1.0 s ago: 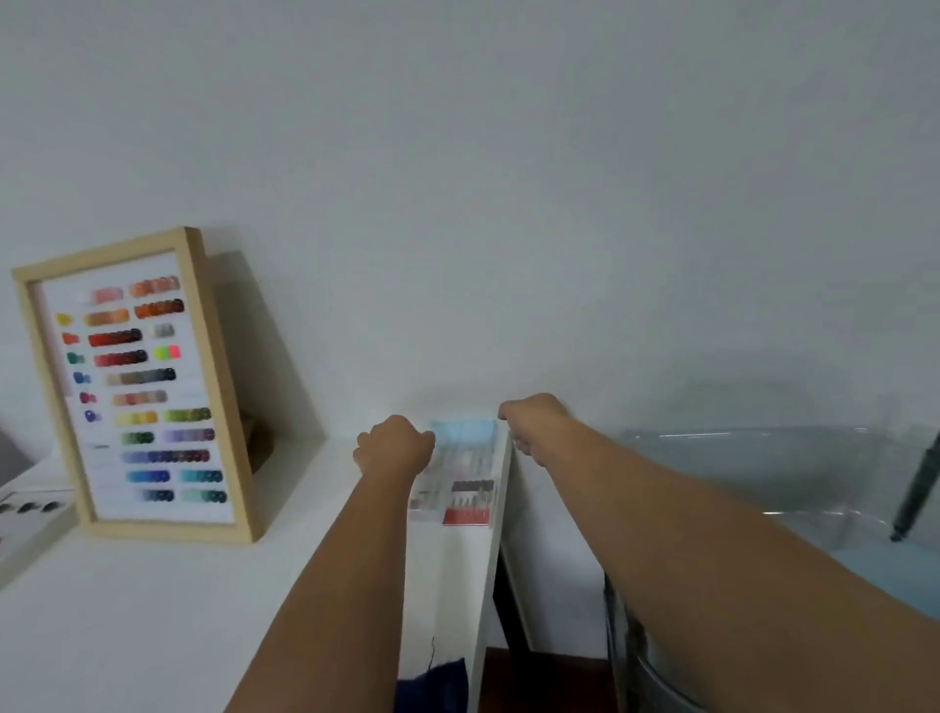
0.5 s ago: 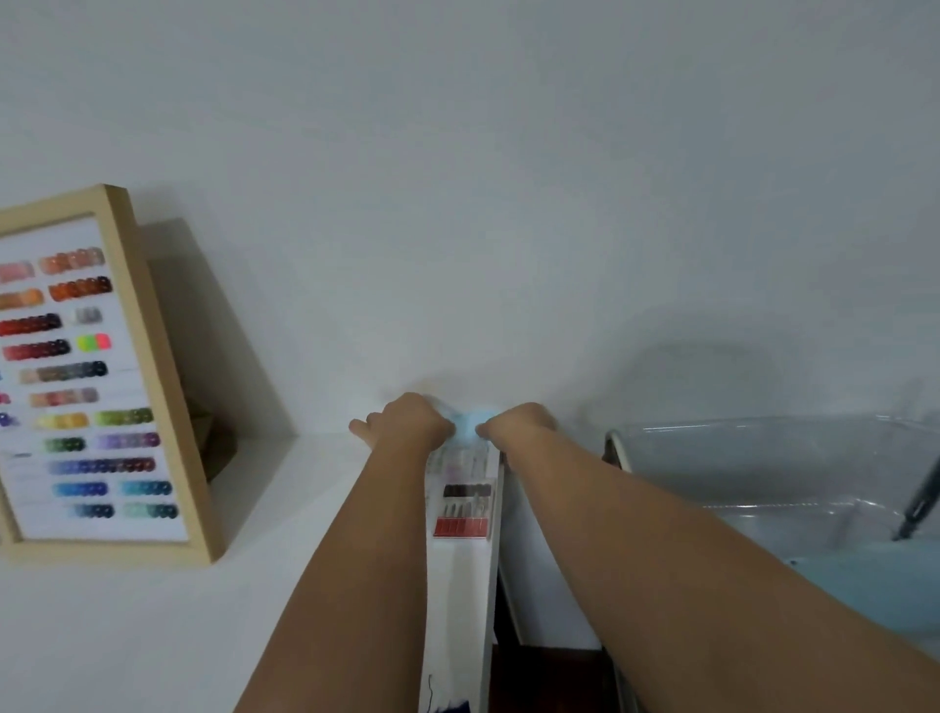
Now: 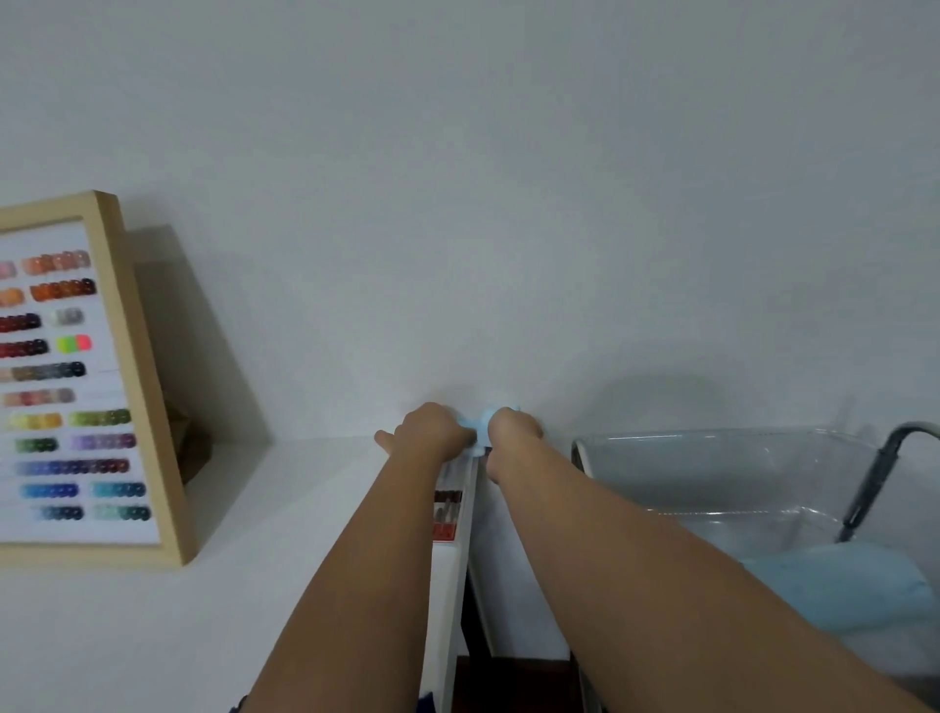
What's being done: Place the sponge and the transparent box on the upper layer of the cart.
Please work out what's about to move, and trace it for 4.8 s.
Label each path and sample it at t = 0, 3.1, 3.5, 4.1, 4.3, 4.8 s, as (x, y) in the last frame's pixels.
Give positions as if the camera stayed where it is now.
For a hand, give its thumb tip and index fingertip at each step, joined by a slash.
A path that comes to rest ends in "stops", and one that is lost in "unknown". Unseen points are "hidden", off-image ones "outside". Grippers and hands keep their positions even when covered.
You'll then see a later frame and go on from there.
light blue sponge: (479, 428) (791, 527) stops
small transparent box: (432, 467) (432, 467) (432, 467) (430, 467) (443, 461) (500, 389)
left hand: (462, 433)/(451, 443) (710, 408)/(714, 420) (423, 417)/(413, 413) (394, 458)/(388, 483) (407, 452)/(404, 457) (473, 385)/(450, 369)
right hand: (498, 415)/(509, 414) (774, 434)/(763, 431) (575, 410)/(555, 404) (458, 465)/(461, 468) (466, 471)/(464, 455) (521, 400)/(520, 362)

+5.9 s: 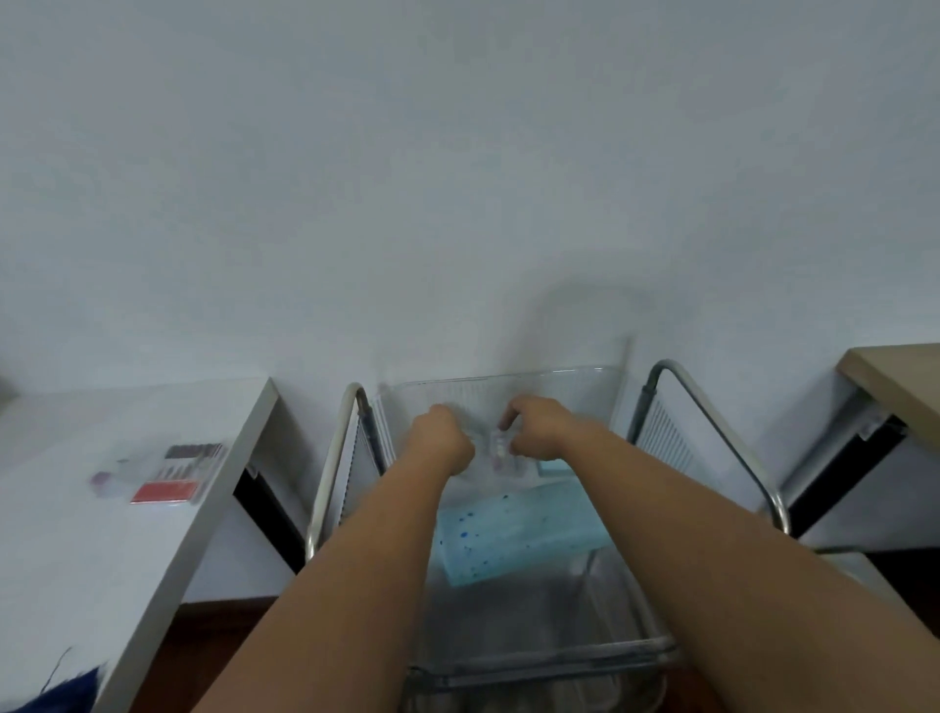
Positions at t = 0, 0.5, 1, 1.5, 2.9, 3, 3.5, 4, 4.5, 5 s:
small transparent box: (496, 448) (498, 453) (504, 462) (516, 458) hidden hidden hidden (466, 492) hidden hidden
clear box with red label: (179, 472) (179, 472) (179, 472) (179, 472) (179, 472) (179, 472) (178, 479) (358, 354) (505, 459) (503, 460)
clear box with purple item: (120, 475) (120, 475) (120, 475) (120, 475) hidden hidden (125, 483) (219, 403) (465, 465) (478, 464)
left hand: (461, 450)/(444, 430) (459, 464)/(453, 460) (490, 490)/(468, 447) (501, 486)/(485, 444) (106, 522)/(130, 427) (104, 527)/(126, 433) (132, 520)/(144, 438) (258, 427)/(242, 344) (459, 486)/(453, 429) (481, 490)/(469, 439)
right hand: (515, 445)/(503, 427) (517, 481)/(501, 429) (518, 482)/(515, 435) (533, 483)/(528, 430) (185, 474)/(182, 433) (165, 502)/(170, 446) (182, 515)/(177, 471) (346, 397)/(355, 351) (504, 466)/(523, 438) (502, 464)/(529, 441)

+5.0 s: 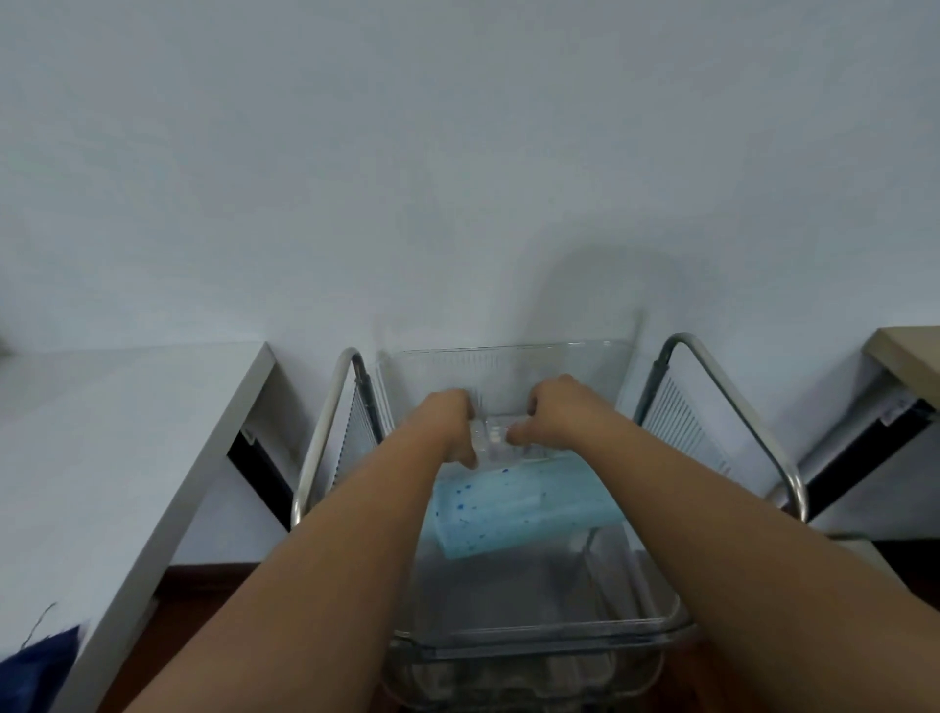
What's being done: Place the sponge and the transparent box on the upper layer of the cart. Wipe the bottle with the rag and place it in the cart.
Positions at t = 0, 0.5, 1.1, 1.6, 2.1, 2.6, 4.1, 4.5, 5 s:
clear box with purple item: (477, 438) (476, 426) (463, 439) (449, 453) (449, 453) (449, 453) (449, 453) (449, 453) hidden
light blue plastic bottle: (524, 504) (524, 504) (524, 504) (524, 504) (524, 504) (524, 504) (517, 511) (518, 517) (554, 502)
dark blue rag: (35, 673) (35, 673) (35, 673) (35, 673) (35, 673) (81, 653) (632, 446) (627, 457) (637, 454)
left hand: (480, 465)/(469, 412) (473, 462)/(475, 419) (496, 462)/(484, 425) (471, 363)/(483, 337) outside/(23, 536) outside (414, 547)/(402, 495) (421, 567)/(412, 536) (499, 511)/(460, 459)
right hand: (503, 438)/(532, 416) (514, 453)/(524, 411) (521, 455)/(524, 408) (495, 385)/(505, 353) (173, 508)/(156, 522) outside (667, 402)/(661, 403) (671, 417)/(664, 419) (719, 449)/(683, 438)

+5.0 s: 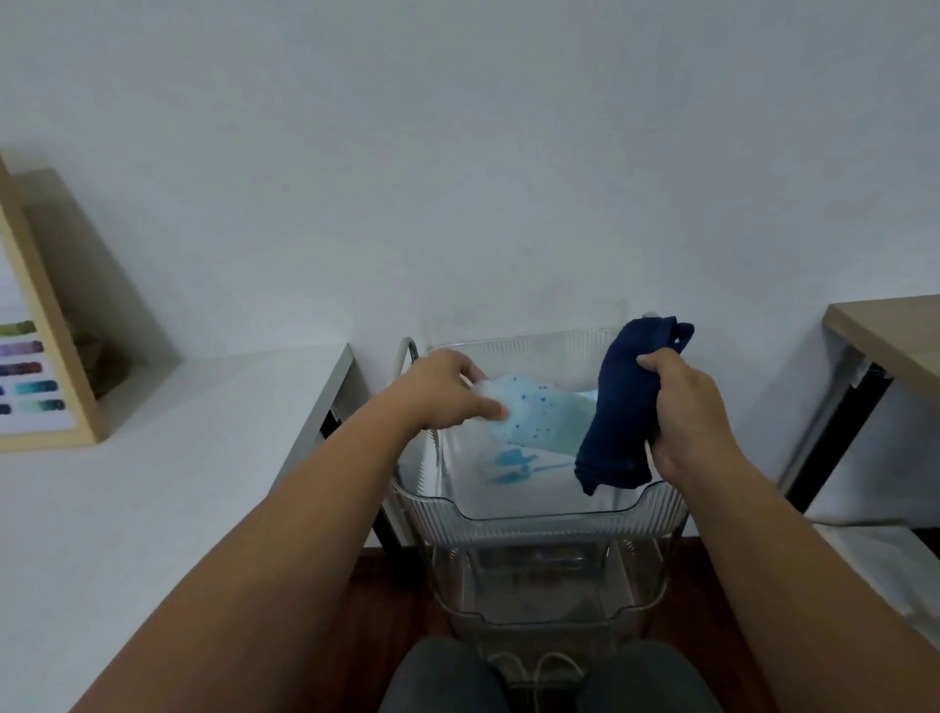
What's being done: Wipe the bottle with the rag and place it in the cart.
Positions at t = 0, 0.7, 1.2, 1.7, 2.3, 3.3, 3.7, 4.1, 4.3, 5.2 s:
light blue plastic bottle: (546, 418) (514, 438) (514, 439) (496, 433) (487, 448) (479, 447) (483, 448) (471, 455) (466, 452) (474, 449)
dark blue rag: (624, 407) (561, 421) (577, 415) (544, 419) (544, 438) (536, 442) (547, 425) (527, 438) (524, 447) (531, 426)
left hand: (506, 415)/(482, 390) (537, 347)/(510, 326) (504, 354)/(520, 326) (508, 345)/(515, 328) (500, 346)/(487, 345) (471, 345)/(485, 340) (467, 363)/(477, 350) (485, 375)/(467, 337) (463, 380)/(465, 343) (470, 363)/(473, 339)
right hand: (634, 358)/(624, 363) (538, 352)/(540, 377) (544, 357)/(536, 357) (520, 341)/(509, 344) (519, 361)/(505, 358) (506, 361)/(496, 376) (496, 346)/(487, 367) (488, 357)/(476, 369) (488, 366)/(476, 375) (493, 345)/(489, 362)

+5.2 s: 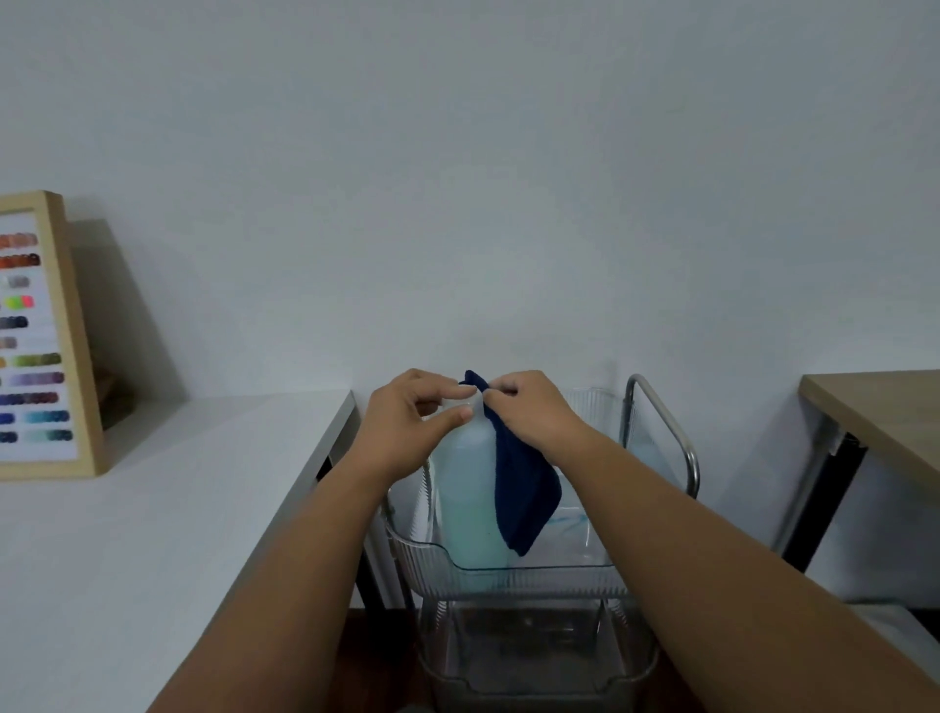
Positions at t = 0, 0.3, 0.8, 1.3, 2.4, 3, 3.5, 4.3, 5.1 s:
light blue plastic bottle: (470, 492) (460, 490) (460, 492) (453, 487) (447, 496) (450, 498) (455, 494) (453, 478) (456, 486)
dark blue rag: (524, 478) (513, 490) (512, 480) (508, 488) (509, 524) (503, 499) (507, 509) (478, 519) (481, 515)
left hand: (470, 410)/(474, 389) (460, 410)/(458, 391) (448, 416)/(449, 406) (452, 417)/(444, 394) (440, 410)/(452, 390) (453, 425)/(449, 396) (457, 420)/(453, 405) (486, 402)/(455, 386) (493, 411)/(457, 385)
right hand: (491, 396)/(487, 411) (486, 404)/(473, 417) (484, 400)/(483, 418) (484, 403)/(473, 419) (476, 425)/(473, 445) (491, 435)/(484, 445) (496, 430)/(492, 447) (494, 452)/(498, 449) (502, 450)/(505, 451)

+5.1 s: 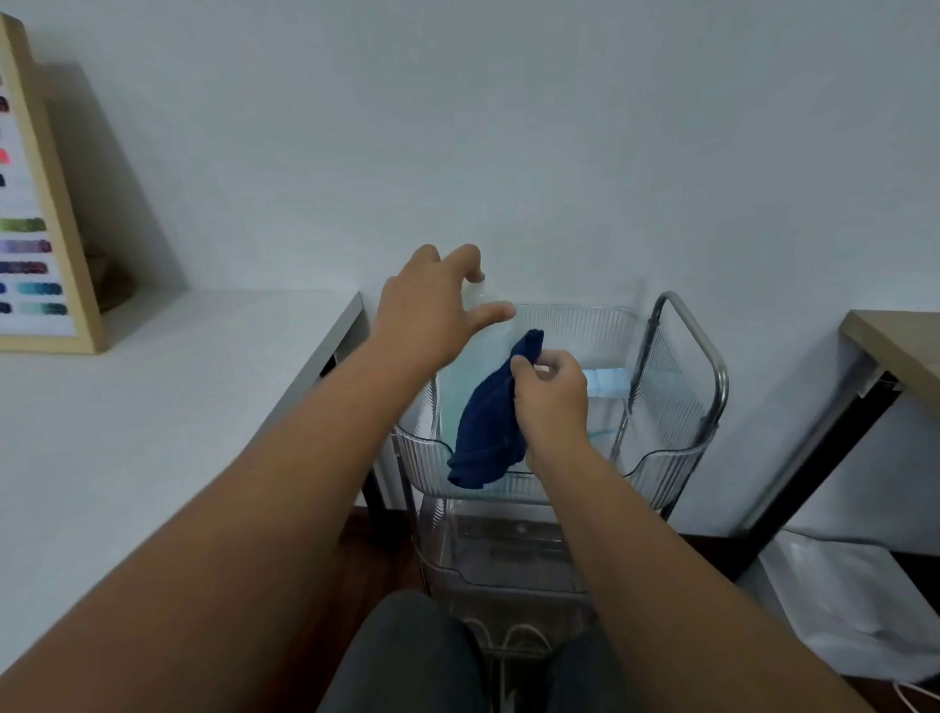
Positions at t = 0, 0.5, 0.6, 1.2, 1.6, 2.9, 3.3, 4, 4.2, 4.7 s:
light blue plastic bottle: (467, 385) (462, 368) (458, 373) (466, 361) (462, 361) (461, 341) (461, 350) (463, 357) (463, 355) (451, 344)
dark blue rag: (491, 419) (485, 412) (484, 417) (467, 411) (469, 400) (460, 384) (465, 393) (478, 397) (482, 383) (465, 374)
left hand: (514, 307)/(476, 277) (497, 337)/(472, 280) (510, 330)/(473, 276) (469, 317)/(467, 278) (489, 317)/(461, 283) (476, 312)/(468, 283) (486, 305)/(461, 282) (495, 316)/(465, 282) (515, 298)/(452, 276) (487, 270)/(432, 282)
right hand: (518, 354)/(522, 356) (516, 346)/(522, 348) (520, 353)/(523, 354) (506, 351)/(516, 350) (507, 342)/(518, 340) (454, 352)/(516, 318) (467, 348)/(519, 313) (474, 357)/(519, 319) (478, 341)/(527, 310) (472, 338)/(508, 309)

